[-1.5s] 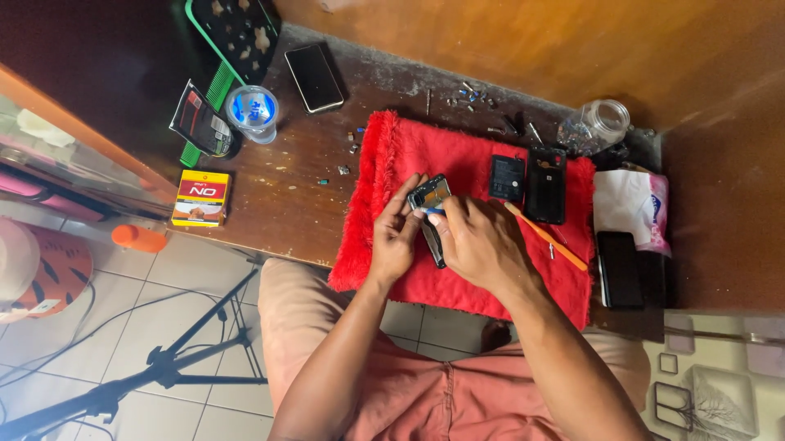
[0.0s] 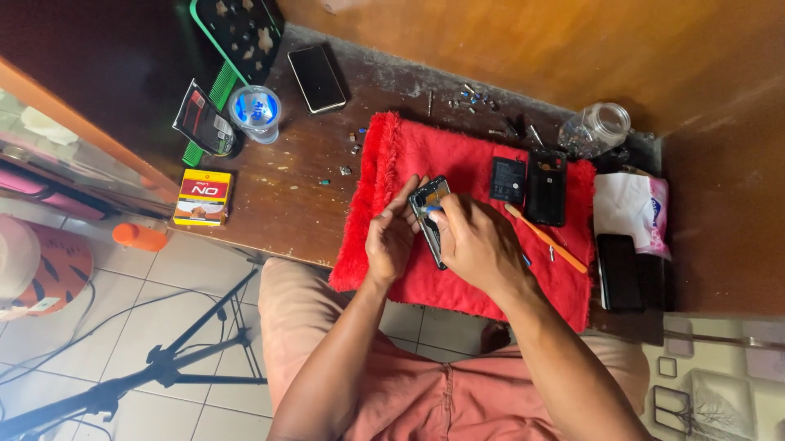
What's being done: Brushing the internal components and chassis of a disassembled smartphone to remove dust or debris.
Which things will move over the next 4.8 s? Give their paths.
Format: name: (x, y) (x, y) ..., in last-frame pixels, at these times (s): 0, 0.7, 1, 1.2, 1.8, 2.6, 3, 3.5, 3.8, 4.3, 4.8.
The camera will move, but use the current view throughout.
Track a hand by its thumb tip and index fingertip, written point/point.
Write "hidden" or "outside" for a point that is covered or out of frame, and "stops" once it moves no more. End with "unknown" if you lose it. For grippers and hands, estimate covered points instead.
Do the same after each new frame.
blue-handled screwdriver: (437, 209) (443, 211) (443, 214) (443, 216) (440, 217) (442, 216) (461, 208) (454, 215) (453, 221) stops
left hand: (390, 217)/(415, 177) (395, 222)/(416, 176) (395, 224)/(416, 178) (395, 223)/(416, 177) (404, 206)/(416, 186) (400, 206)/(414, 187) (419, 230)/(410, 178) stops
right hand: (435, 220)/(442, 208) (433, 223)/(449, 202) (436, 224)/(458, 209) (433, 228)/(446, 202) (434, 229)/(451, 210) (438, 224)/(448, 214) (461, 212)/(461, 204) (454, 221)/(456, 213) (443, 226)/(458, 224) stops

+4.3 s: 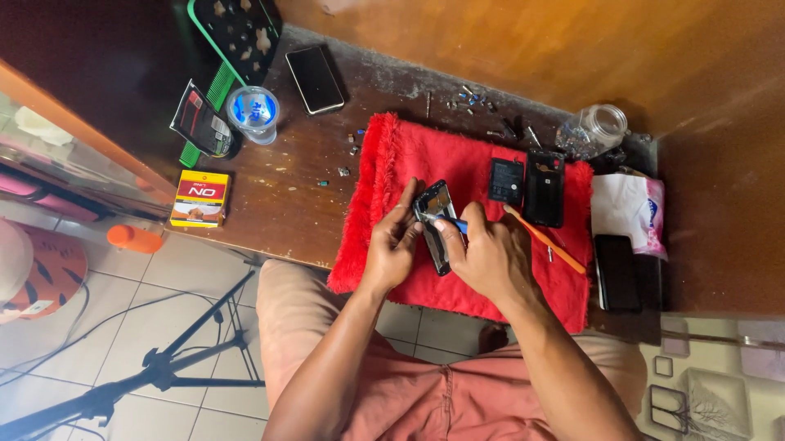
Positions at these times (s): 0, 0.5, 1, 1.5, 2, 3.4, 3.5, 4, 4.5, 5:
blue-handled screwdriver: (455, 223) (451, 225) (451, 226) (451, 227) (452, 230) (505, 189) (505, 190) (506, 192) (474, 213) (469, 215)
left hand: (416, 228)/(408, 188) (419, 226)/(412, 185) (416, 229)/(410, 190) (422, 227)/(415, 184) (419, 228)/(413, 189) (411, 210)/(374, 170) (419, 215)/(378, 166) (424, 220)/(419, 208) (431, 214)/(428, 202) (429, 213)/(428, 203)
right hand: (445, 226)/(464, 223) (440, 229)/(461, 224) (439, 228)/(462, 230) (439, 231)/(451, 224) (439, 229)/(453, 225) (502, 185)/(506, 184) (502, 186)/(507, 184) (506, 188)/(509, 188) (472, 211)/(475, 206) (465, 212)/(468, 209)

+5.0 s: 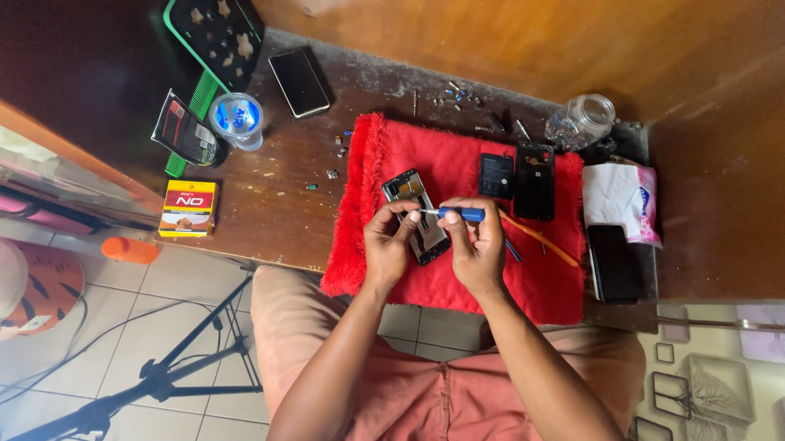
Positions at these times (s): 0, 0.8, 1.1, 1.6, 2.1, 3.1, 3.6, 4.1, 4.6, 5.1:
blue-handled screwdriver: (456, 213) (456, 213) (453, 212) (469, 203) (434, 213) (429, 212) (432, 215) (436, 218) (426, 216) (421, 223)
left hand: (418, 213)/(416, 203) (417, 211)/(417, 204) (416, 211)/(416, 204) (411, 219)/(371, 175) (410, 219)/(389, 176) (412, 220)/(391, 177) (416, 222)/(392, 175) (416, 224)/(392, 177) stops
right hand: (452, 211)/(455, 207) (453, 212)/(455, 207) (447, 213)/(449, 205) (465, 204)/(467, 197) (428, 212)/(433, 206) (420, 211)/(425, 205) (414, 220)/(433, 210) (421, 215)/(444, 219) (416, 221)/(427, 204) (419, 231)/(425, 211)

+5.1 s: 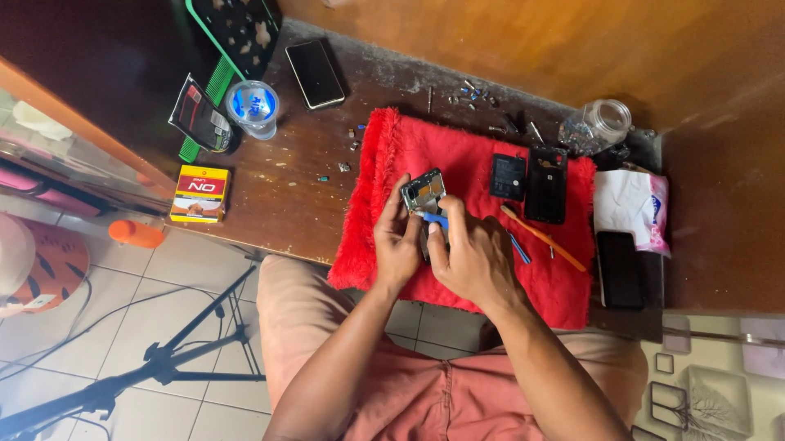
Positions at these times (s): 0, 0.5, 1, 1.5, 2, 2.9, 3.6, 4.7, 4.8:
blue-handled screwdriver: (434, 219) (433, 226) (438, 228) (448, 232) (439, 227) (447, 234) (449, 236) (507, 172) (506, 172)
left hand: (421, 213)/(402, 175) (420, 215)/(403, 183) (421, 215)/(404, 183) (422, 219)/(405, 184) (422, 219)/(404, 185) (421, 221)/(404, 186) (420, 221)/(405, 188) (433, 220)/(424, 197) (436, 220)/(432, 203)
right hand: (432, 227)/(439, 207) (425, 236)/(437, 215) (431, 237)/(451, 226) (432, 232)/(458, 234) (430, 237)/(449, 219) (437, 234)/(451, 238) (437, 234)/(452, 238) (509, 170)/(510, 167) (508, 170)/(509, 167)

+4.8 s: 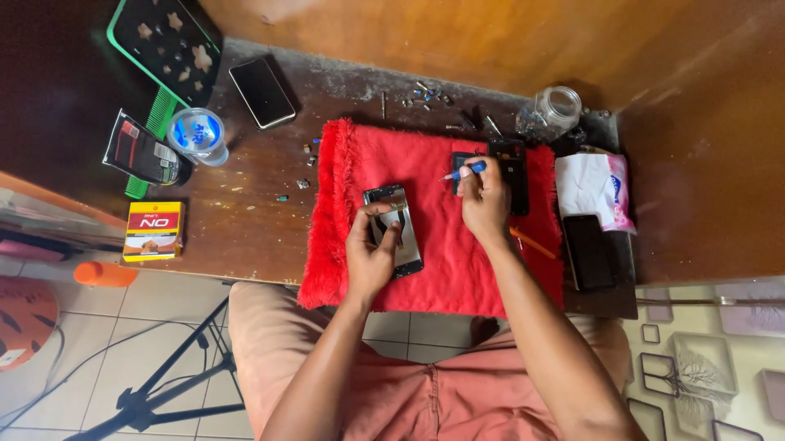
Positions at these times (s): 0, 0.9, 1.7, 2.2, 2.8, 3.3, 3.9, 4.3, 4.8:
blue-handled screwdriver: (465, 170) (443, 216) (443, 217) (442, 217) (440, 216) (427, 219) (426, 217) (424, 216) (420, 219)
left hand: (400, 227)/(393, 211) (404, 223)/(400, 214) (403, 223)/(400, 218) (406, 224)/(404, 219) (401, 224)/(340, 181) (398, 224)/(353, 187) (400, 226)/(357, 187) stops
right hand: (466, 168)/(467, 165) (457, 215)/(449, 210) (455, 215)/(450, 209) (448, 220)/(446, 209) (443, 221)/(440, 209) (428, 223)/(429, 211) (424, 222)/(425, 210) (423, 221)/(423, 209) (412, 225)/(421, 213)

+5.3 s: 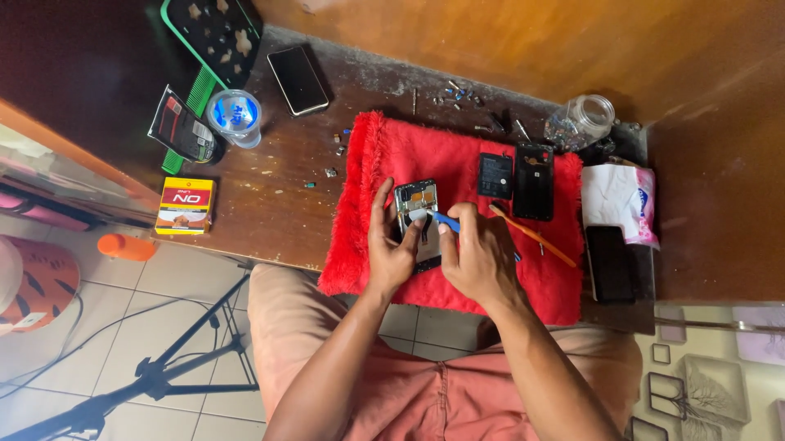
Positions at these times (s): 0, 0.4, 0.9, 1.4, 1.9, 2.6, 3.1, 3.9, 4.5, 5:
blue-handled screwdriver: (445, 220) (446, 219) (448, 223) (448, 221) (429, 225) (444, 219) (444, 223) (440, 218) (450, 224) (442, 218)
left hand: (423, 222)/(388, 177) (423, 223)/(391, 180) (422, 222)/(397, 183) (423, 221)/(401, 187) (409, 216)/(393, 186) stops
right hand: (441, 228)/(450, 216) (439, 227)/(451, 215) (436, 228)/(457, 226) (437, 227)/(451, 212) (418, 235)/(433, 224) (433, 223)/(448, 202) (429, 223)/(455, 218) (431, 228)/(441, 201) (429, 218)/(454, 228) (430, 223)/(445, 220)

